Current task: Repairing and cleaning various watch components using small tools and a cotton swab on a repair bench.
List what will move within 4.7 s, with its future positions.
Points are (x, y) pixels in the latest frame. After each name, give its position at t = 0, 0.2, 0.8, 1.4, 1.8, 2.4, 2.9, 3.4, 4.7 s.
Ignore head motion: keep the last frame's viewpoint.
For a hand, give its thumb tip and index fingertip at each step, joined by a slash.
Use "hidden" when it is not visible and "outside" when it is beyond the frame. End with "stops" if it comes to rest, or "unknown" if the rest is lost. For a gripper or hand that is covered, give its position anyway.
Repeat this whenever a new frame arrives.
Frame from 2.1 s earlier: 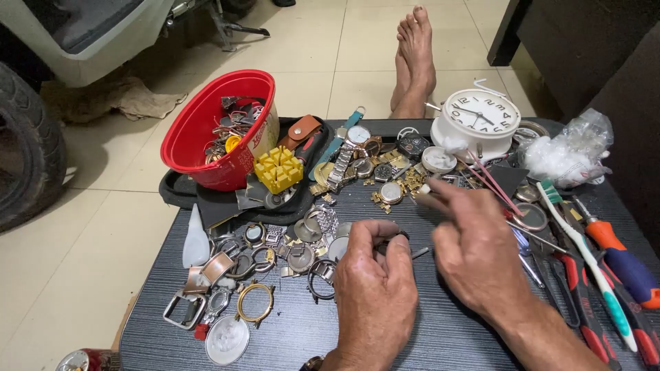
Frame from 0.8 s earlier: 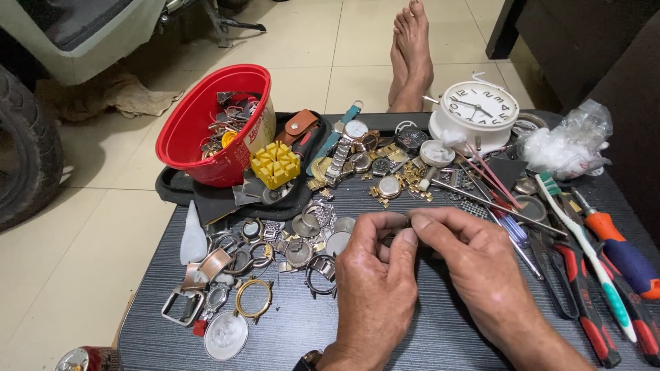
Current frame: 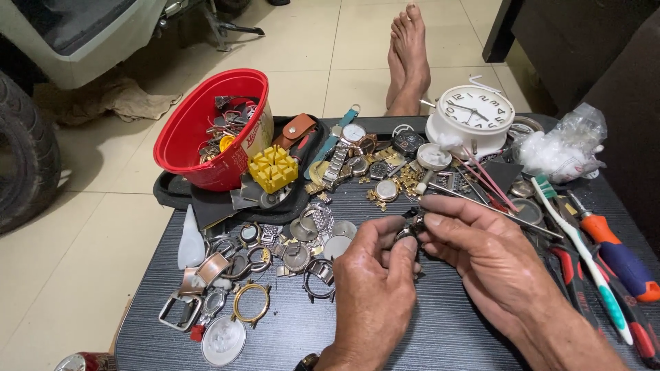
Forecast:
dark metal-band wristwatch: (410, 227) (412, 229) (413, 227) (411, 226) (413, 227) (413, 227) (399, 259) (401, 266) (383, 270)
left hand: (411, 249)/(405, 226) (416, 248)/(409, 229) (416, 247)/(413, 231) (413, 244)/(413, 231) (416, 246)/(416, 235) (410, 242)/(414, 242) (410, 251)/(417, 259) (416, 259)/(417, 270) (401, 264)/(407, 273)
right hand: (435, 223)/(420, 204) (434, 226)/(423, 207) (436, 219)/(424, 211) (431, 225)/(420, 210) (429, 225)/(425, 214) (427, 228)/(428, 212) (379, 214)/(380, 214) (378, 215)/(383, 221) (370, 223)/(372, 222)

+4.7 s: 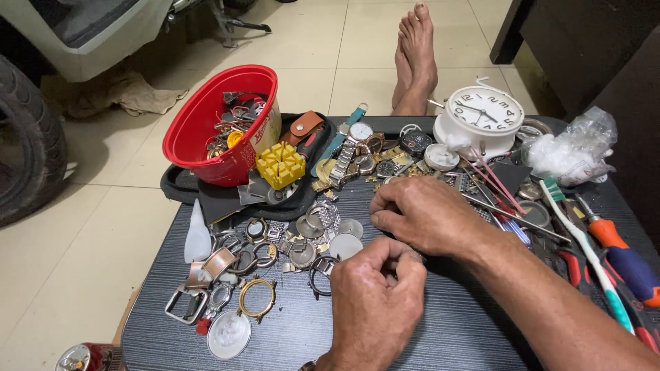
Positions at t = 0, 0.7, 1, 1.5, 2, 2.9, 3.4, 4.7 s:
dark metal-band wristwatch: (391, 268) (419, 236) (423, 229) stops
left hand: (409, 262)/(416, 271) (411, 241)/(418, 244) (413, 221)/(422, 227) (414, 219)/(421, 227) (413, 219)/(419, 227) (413, 217)/(419, 226) (414, 219)/(421, 229) (414, 219)/(423, 230)
right hand: (377, 221)/(379, 220) (434, 209)/(433, 209) (435, 227)/(423, 211) (434, 228)/(423, 214) (435, 230)/(426, 218) (435, 231)/(428, 213) (435, 233)/(448, 205) (437, 231)/(449, 210)

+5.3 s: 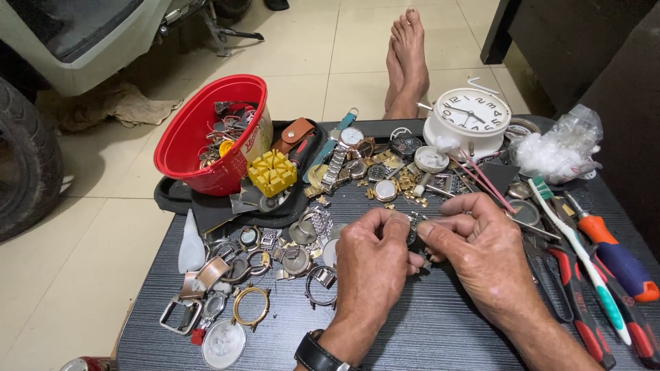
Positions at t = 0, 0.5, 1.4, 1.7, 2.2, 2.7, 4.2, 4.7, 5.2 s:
right hand: (428, 234)/(440, 213) (429, 234)/(438, 213) (430, 231)/(411, 220) (429, 235)/(415, 220) (429, 235)/(436, 213) (428, 236)/(436, 216) (429, 236)/(436, 209) stops

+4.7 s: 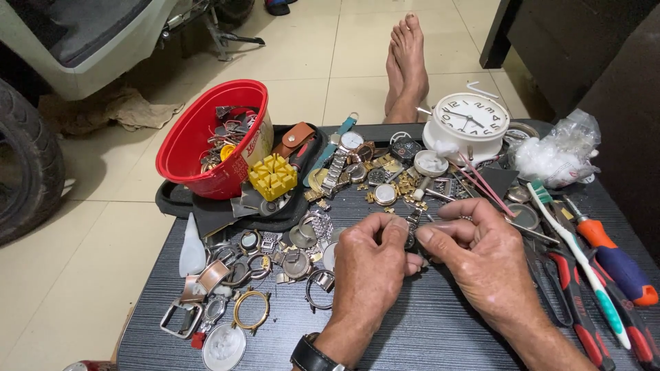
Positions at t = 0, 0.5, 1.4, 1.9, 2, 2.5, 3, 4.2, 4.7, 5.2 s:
right hand: (426, 240)/(439, 217) (427, 239)/(440, 216) (426, 241)/(434, 226) (441, 226)/(425, 213) (438, 228)/(428, 217) (426, 228)/(425, 222) (424, 228)/(430, 209) (421, 234)/(429, 216) (423, 231)/(439, 215) (426, 233)/(434, 207)

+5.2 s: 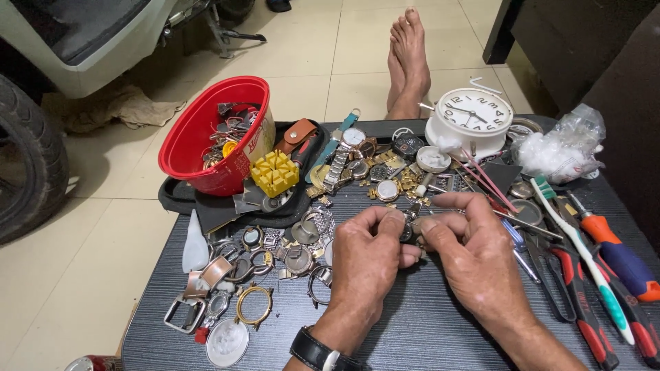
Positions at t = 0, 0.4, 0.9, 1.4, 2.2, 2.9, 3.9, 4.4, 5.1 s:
dark metal-band wristwatch: (408, 230) (408, 231) (410, 231) (409, 233) (410, 242) (406, 242) (407, 242) (407, 232) (423, 249)
left hand: (400, 220)/(408, 225) (401, 219)/(412, 228) (405, 218)/(412, 225) (407, 219)/(414, 227) (406, 223)/(414, 242) (402, 220)/(411, 242) (402, 219)/(411, 242) (410, 234)/(407, 232) (412, 242)/(407, 235)
right hand: (428, 230)/(435, 203) (424, 229)/(432, 202) (427, 230)/(432, 205) (423, 233)/(417, 218) (425, 235)/(404, 216) (425, 241)/(406, 220) (423, 238)/(404, 224) (428, 232)/(420, 221) (466, 206)/(474, 205)

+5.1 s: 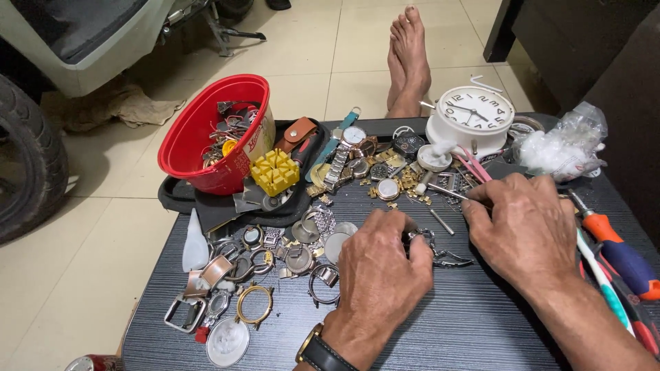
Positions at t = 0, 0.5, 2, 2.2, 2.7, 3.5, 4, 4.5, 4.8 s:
dark metal-band wristwatch: (425, 247) (425, 246) (423, 245) (423, 245) (424, 245) (417, 245) (421, 250) (410, 236) (428, 253)
small watchmaker's hammer: (487, 209) (492, 253) (486, 257) (500, 248) (494, 250) (523, 222) (524, 230) (536, 236) (536, 236)
left hand: (414, 241)/(409, 233) (413, 241)/(410, 233) (412, 241)/(408, 231) (413, 241)/(409, 234) (411, 239)/(409, 232) (408, 225)/(410, 218) (412, 228)/(415, 218) (418, 225)/(421, 209) (422, 225)/(426, 231)
right hand: (469, 205)/(476, 204) (482, 253)/(486, 252) (479, 258)/(482, 257) (492, 250)/(495, 243) (487, 254)/(487, 251) (523, 226)/(527, 223) (510, 228)/(517, 220) (426, 244)/(423, 219) (443, 236)/(445, 207)

